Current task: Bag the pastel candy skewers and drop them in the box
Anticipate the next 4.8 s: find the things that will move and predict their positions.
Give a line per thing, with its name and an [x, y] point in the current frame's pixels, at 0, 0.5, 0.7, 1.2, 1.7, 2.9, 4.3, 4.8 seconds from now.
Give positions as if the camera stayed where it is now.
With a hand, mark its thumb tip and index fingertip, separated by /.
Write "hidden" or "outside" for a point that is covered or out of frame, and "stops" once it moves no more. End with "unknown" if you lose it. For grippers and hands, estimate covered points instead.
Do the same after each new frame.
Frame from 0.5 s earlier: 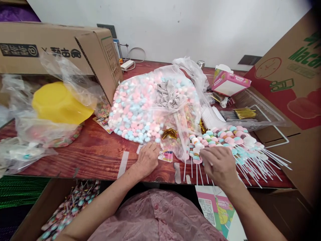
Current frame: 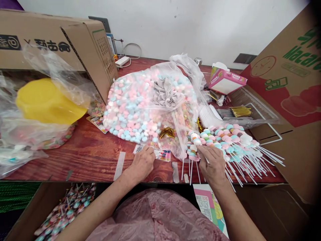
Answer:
pastel candy skewer: [197, 141] [202, 137] [199, 137] [202, 137] [179, 168] [183, 161] [171, 161] [163, 165]
printed clear candy wrapper: [156, 153] [156, 153] [156, 153] [156, 153] [158, 154] [156, 154] [158, 158] [156, 165]
left hand: [149, 158]/[152, 162] [151, 156]/[154, 159] [151, 154]/[152, 159] [153, 155]/[152, 161] [152, 156]/[151, 160] [152, 159]/[153, 158] [160, 172]/[159, 161] [170, 184]/[160, 174]
right hand: [201, 152]/[195, 148] [210, 140]/[208, 139] [206, 140]/[203, 139] [207, 140]/[204, 140] [194, 164]/[191, 166] [206, 164]/[204, 162] [192, 158]/[189, 158] [176, 156]/[175, 158]

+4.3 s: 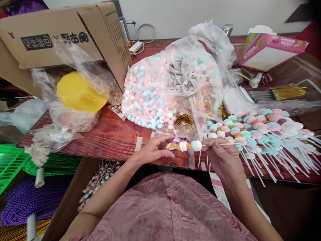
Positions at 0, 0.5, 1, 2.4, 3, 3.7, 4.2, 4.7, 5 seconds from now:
pastel candy skewer: [188, 146] [178, 150] [178, 152] [159, 147] [160, 139] [150, 138] [150, 139] [151, 141] [152, 141]
printed clear candy wrapper: [173, 144] [171, 150] [171, 152] [151, 138] [149, 135] [137, 126] [138, 129] [138, 134] [141, 132]
left hand: [175, 156]/[174, 146] [186, 168]/[175, 159] [190, 173]/[179, 161] [144, 120]/[146, 130] [142, 117]/[143, 130] [140, 114]/[143, 128] [142, 116]/[144, 131] [137, 123]/[148, 134] [143, 124]/[151, 137]
right hand: [212, 144]/[208, 145] [193, 141]/[192, 144] [190, 141]/[189, 145] [177, 167]/[168, 166] [179, 145]/[175, 142] [170, 152]/[155, 147] [171, 162]/[165, 152] [173, 156]/[173, 159] [171, 158]/[170, 163]

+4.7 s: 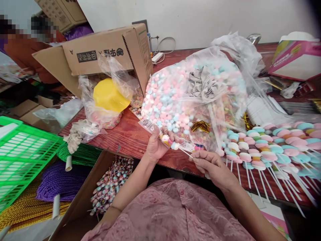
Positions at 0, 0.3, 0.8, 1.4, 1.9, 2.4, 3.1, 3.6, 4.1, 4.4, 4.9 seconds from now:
pastel candy skewer: [169, 142] [170, 142] [165, 134] [169, 141] [167, 130] [177, 129] [175, 130] [181, 132] [179, 129] [189, 131] [186, 162]
printed clear candy wrapper: [159, 134] [161, 133] [160, 128] [163, 133] [165, 126] [176, 125] [173, 126] [181, 128] [179, 126] [192, 127] [187, 162]
left hand: [158, 124]/[167, 135] [164, 125]/[170, 138] [157, 125]/[170, 124] [168, 124]/[164, 133] [178, 135]/[179, 139] [180, 140]/[184, 138] [184, 144]/[187, 146] [186, 144]/[189, 147] [183, 140]/[183, 145] [187, 144]/[185, 151] [180, 167]/[178, 171]
right hand: [191, 159]/[189, 163] [188, 161]/[187, 167] [182, 156]/[182, 163] [182, 155]/[178, 158] [179, 149]/[178, 156] [188, 149]/[184, 153] [190, 148]/[187, 143] [189, 145]/[182, 145] [187, 158]/[174, 151] [188, 156]/[178, 149] [189, 162]/[189, 164]

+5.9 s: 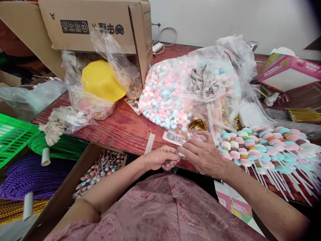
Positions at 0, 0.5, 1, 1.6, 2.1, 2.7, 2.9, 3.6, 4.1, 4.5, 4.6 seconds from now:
pastel candy skewer: [182, 153] [183, 151] [181, 144] [170, 124] [186, 125] [184, 127] [179, 121] [180, 122] [198, 120] [197, 128] [196, 127]
printed clear candy wrapper: [183, 153] [184, 147] [184, 142] [171, 120] [188, 121] [185, 124] [180, 117] [182, 118] [200, 116] [200, 124] [199, 124]
gold twist tie: hidden hidden hidden hidden hidden hidden hidden [212, 119] [200, 133] [192, 143] [191, 143]
left hand: [181, 158]/[175, 161] [180, 158]/[178, 160] [172, 150]/[168, 159] [173, 137]/[173, 140] [186, 139]/[184, 143] [180, 139]/[179, 145] [179, 134]/[178, 140] [181, 136]/[180, 140] [197, 134]/[195, 140] [193, 140]/[190, 147] [191, 139]/[187, 147]
right hand: [185, 155]/[179, 152] [183, 152]/[187, 157] [196, 131]/[192, 133] [213, 123]/[210, 126] [204, 123]/[202, 125] [205, 113]/[201, 114] [212, 113]/[209, 114] [215, 119]/[213, 121] [205, 132]/[202, 134] [196, 147]/[197, 151] [199, 148]/[200, 151]

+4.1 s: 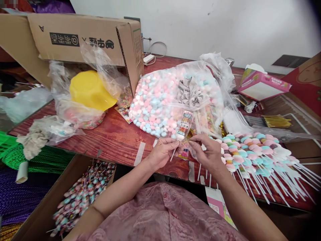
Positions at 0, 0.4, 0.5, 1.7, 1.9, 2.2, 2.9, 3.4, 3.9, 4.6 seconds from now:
pastel candy skewer: [184, 129] [184, 136] [183, 136] [188, 141] [187, 141] [191, 145] [205, 211] [205, 224] [199, 215] [170, 169]
printed clear candy wrapper: [185, 125] [187, 133] [186, 132] [190, 139] [190, 139] [195, 143] [212, 218] [210, 230] [205, 223] [169, 178]
gold twist tie: [187, 141] [180, 151] [180, 151] [177, 152] [174, 147] [179, 151] [183, 178] [178, 190] [175, 188] [173, 145]
left hand: [183, 143]/[182, 148] [180, 149]/[178, 156] [179, 147]/[176, 156] [178, 153]/[176, 161] [177, 151]/[172, 161] [181, 154]/[174, 164] [183, 190]/[180, 191] [180, 201]/[174, 199] [176, 200]/[164, 187] [180, 154]/[182, 149]
right hand: [192, 140]/[189, 143] [184, 156]/[185, 159] [186, 156]/[188, 159] [178, 154]/[169, 148] [182, 157]/[177, 146] [183, 159]/[183, 160] [193, 192]/[183, 186] [189, 191]/[178, 193] [184, 187]/[180, 187] [176, 148]/[177, 155]

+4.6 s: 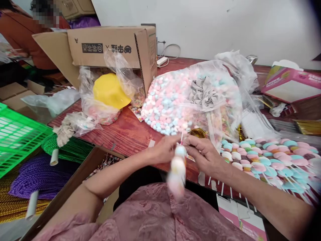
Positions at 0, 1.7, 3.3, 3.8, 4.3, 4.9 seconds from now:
left hand: [189, 153]/[192, 148] [179, 152]/[181, 152] [180, 150]/[180, 153] stops

